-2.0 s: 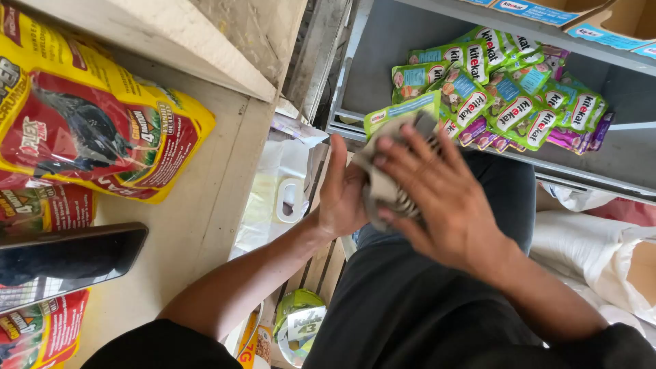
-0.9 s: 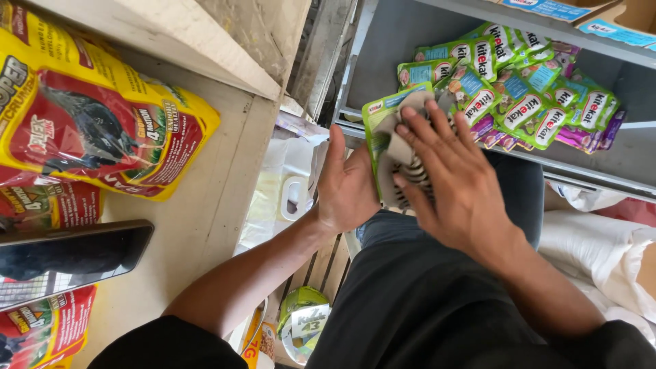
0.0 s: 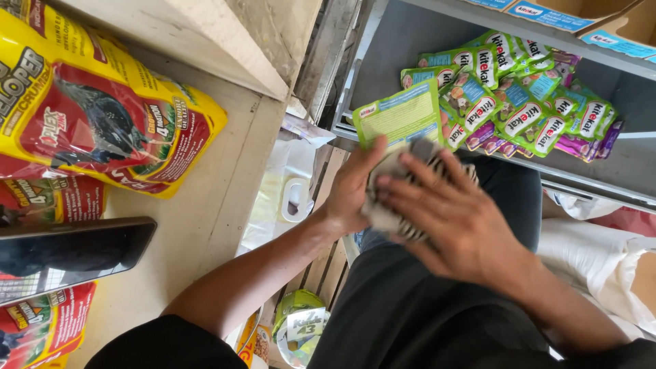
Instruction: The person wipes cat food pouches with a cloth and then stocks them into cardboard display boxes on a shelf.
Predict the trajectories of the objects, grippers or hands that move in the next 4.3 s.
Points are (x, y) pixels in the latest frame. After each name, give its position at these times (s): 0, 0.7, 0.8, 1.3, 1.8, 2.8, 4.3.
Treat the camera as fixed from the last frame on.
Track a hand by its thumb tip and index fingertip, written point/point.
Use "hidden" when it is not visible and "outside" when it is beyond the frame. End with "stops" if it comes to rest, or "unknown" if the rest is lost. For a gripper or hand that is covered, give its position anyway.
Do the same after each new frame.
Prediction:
grey striped cloth: (408, 191) (411, 176) (422, 163) (404, 182) (411, 187) (414, 158) (641, 134)
green Kitekat cat food pouch: (402, 133) (398, 122) (397, 126) (392, 125) (387, 126) (430, 108) (600, 92)
left hand: (374, 139)/(412, 127) (363, 121)/(413, 103) (365, 122)/(412, 103) (359, 126)/(410, 116) (348, 119)/(405, 96) (356, 118)/(429, 127) outside
right hand: (395, 235)/(387, 195) (402, 215)/(398, 171) (416, 192)/(419, 149) (391, 227)/(374, 183) (392, 220)/(396, 173) (406, 201)/(408, 155) (636, 139)/(627, 85)

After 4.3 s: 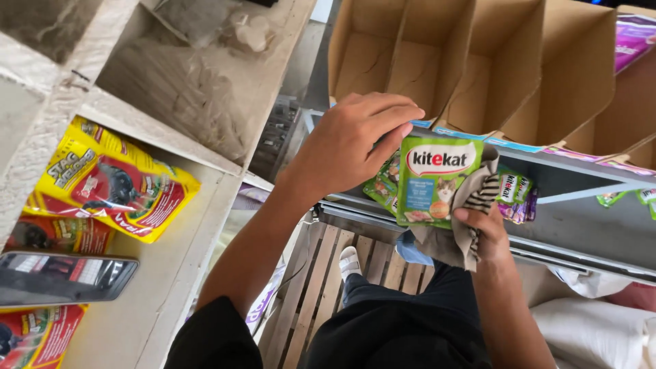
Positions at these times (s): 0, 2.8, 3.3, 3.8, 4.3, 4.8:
grey striped cloth: (472, 210) (386, 139) (384, 145) (406, 211) (444, 263) (444, 261)
green Kitekat cat food pouch: (439, 181) (403, 14) hidden hidden hidden hidden
left hand: (407, 129)/(417, 112) outside unknown
right hand: (463, 214)/(459, 176) (387, 159)/(394, 105) (386, 167)/(390, 116) (402, 220)/(412, 197) (475, 252)/(450, 251) (471, 249)/(451, 252)

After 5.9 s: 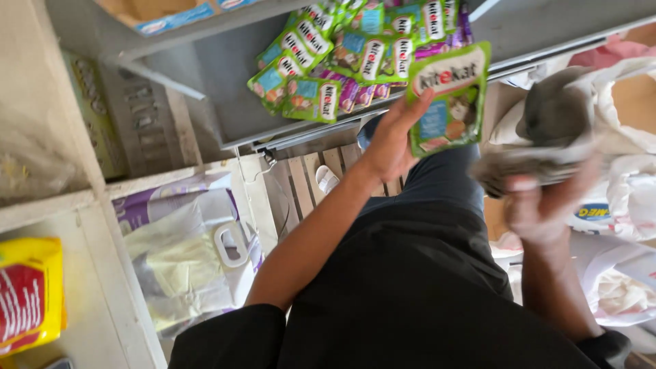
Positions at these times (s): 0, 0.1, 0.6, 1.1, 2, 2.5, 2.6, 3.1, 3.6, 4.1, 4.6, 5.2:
grey striped cloth: (538, 138) (456, 140) (373, 141) (290, 165) (272, 173) (275, 153) (268, 174) (281, 154) (280, 156) (277, 187) (278, 172) (278, 171)
green Kitekat cat food pouch: (448, 100) (476, 99) (323, 127) (206, 187) (201, 136) (187, 167) (197, 130) (176, 157) (184, 157) (214, 137) (184, 151) (184, 150)
left hand: (424, 102)/(442, 89) (422, 106)/(460, 103) (297, 127)/(368, 112) (233, 164)/(296, 141) (227, 162)/(291, 136) (230, 162)/(291, 139) (228, 160)/(289, 139) (221, 161)/(286, 133) (219, 166)/(285, 139) (238, 172)/(295, 147) (226, 175)/(292, 143) (233, 171)/(296, 140)
right hand: (518, 170)/(542, 115) (436, 174)/(466, 123) (358, 174)/(363, 119) (292, 203)/(273, 157) (272, 204)/(252, 152) (273, 192)/(254, 143) (265, 206)/(245, 158) (281, 188)/(261, 139) (286, 207)/(258, 157) (286, 219)/(255, 170) (284, 201)/(264, 149) (285, 200)/(261, 150)

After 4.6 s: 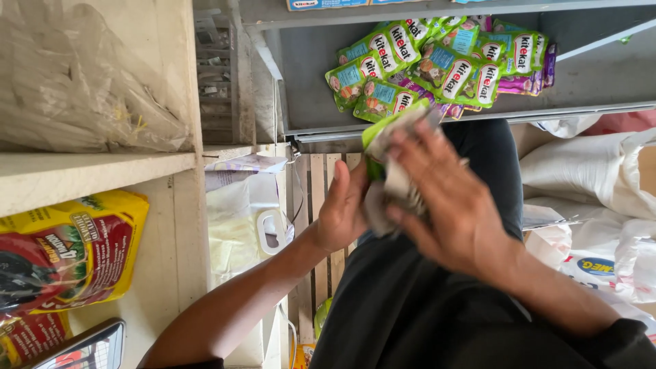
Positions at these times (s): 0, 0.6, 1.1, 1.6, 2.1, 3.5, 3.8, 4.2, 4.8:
grey striped cloth: (402, 172) (397, 171) (411, 168) (397, 191) (396, 188) (396, 192) (393, 194) (403, 177) (408, 158)
left hand: (331, 162)/(397, 144) (335, 160)/(401, 141) (322, 153)/(394, 142) (327, 153)/(394, 148) (331, 151)/(400, 145) (340, 144)/(394, 139) (354, 145)/(387, 132) (356, 142)/(393, 130) (347, 139)/(392, 124)
right hand: (395, 203)/(398, 147) (392, 201)/(390, 147) (394, 214)/(395, 161) (390, 236)/(377, 185) (387, 220)/(386, 168) (383, 234)/(373, 191) (383, 230)/(376, 177) (396, 225)/(381, 177) (386, 208)/(384, 160)

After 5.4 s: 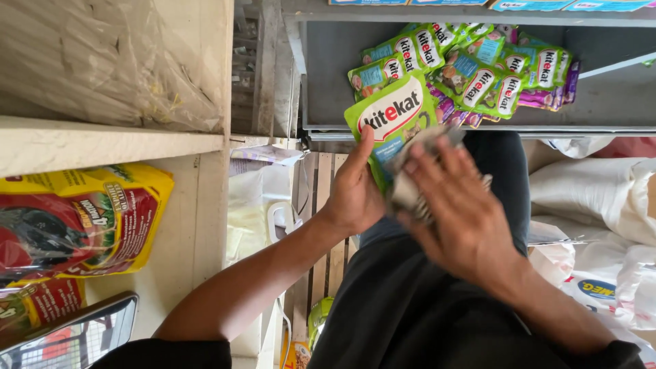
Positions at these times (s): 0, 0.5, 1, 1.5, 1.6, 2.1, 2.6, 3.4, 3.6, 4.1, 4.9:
grey striped cloth: (425, 176) (420, 163) (401, 196) (421, 181) (407, 197) (420, 179) (475, 155) (412, 177) (425, 156) (422, 158) (421, 165)
green Kitekat cat food pouch: (398, 131) (394, 128) (383, 120) (380, 128) (383, 125) (384, 131) (395, 134) (423, 127) (398, 152) (393, 155) (408, 129)
left hand: (361, 127)/(414, 116) (358, 126)/(413, 117) (351, 121)/(395, 108) (350, 121)/(399, 102) (350, 122)/(401, 106) (353, 121)/(406, 106) (360, 131)/(399, 112) (363, 149)/(424, 142) (360, 150)/(420, 142) (355, 148)/(417, 138) (348, 146)/(416, 140)
right hand: (408, 210)/(415, 162) (398, 215)/(395, 170) (391, 233)/(387, 185) (409, 211)/(410, 166) (399, 225)/(399, 179) (408, 211)/(408, 168) (455, 179)/(472, 131) (398, 208)/(402, 156) (402, 196)/(410, 143) (399, 204)/(401, 151) (399, 213)/(399, 159)

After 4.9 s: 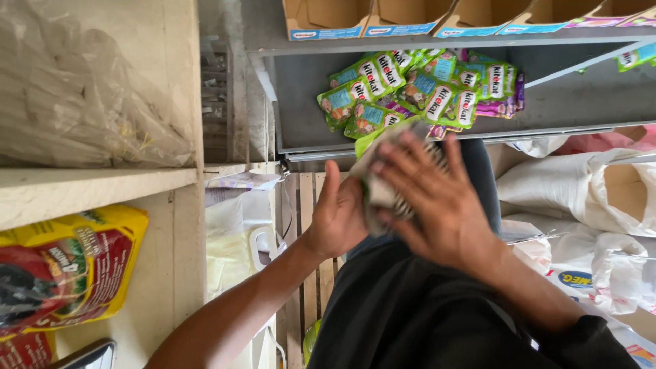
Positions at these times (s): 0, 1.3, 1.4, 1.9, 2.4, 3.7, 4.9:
grey striped cloth: (395, 176) (395, 168) (386, 187) (421, 183) (489, 144) (392, 177) (403, 163)
green Kitekat cat food pouch: (379, 141) (373, 153) (389, 135) (396, 135) (388, 154) (374, 141) (372, 158)
left hand: (323, 164)/(389, 151) (329, 157)/(394, 145) (326, 156)/(393, 148) (353, 157)/(353, 116) (323, 141)/(397, 137) (325, 159)/(394, 148) (330, 159)/(397, 143)
right hand: (379, 224)/(372, 172) (385, 206)/(385, 156) (379, 215)/(377, 165) (398, 178)/(405, 158) (522, 145)/(480, 128) (379, 214)/(380, 164) (384, 203)/(383, 153)

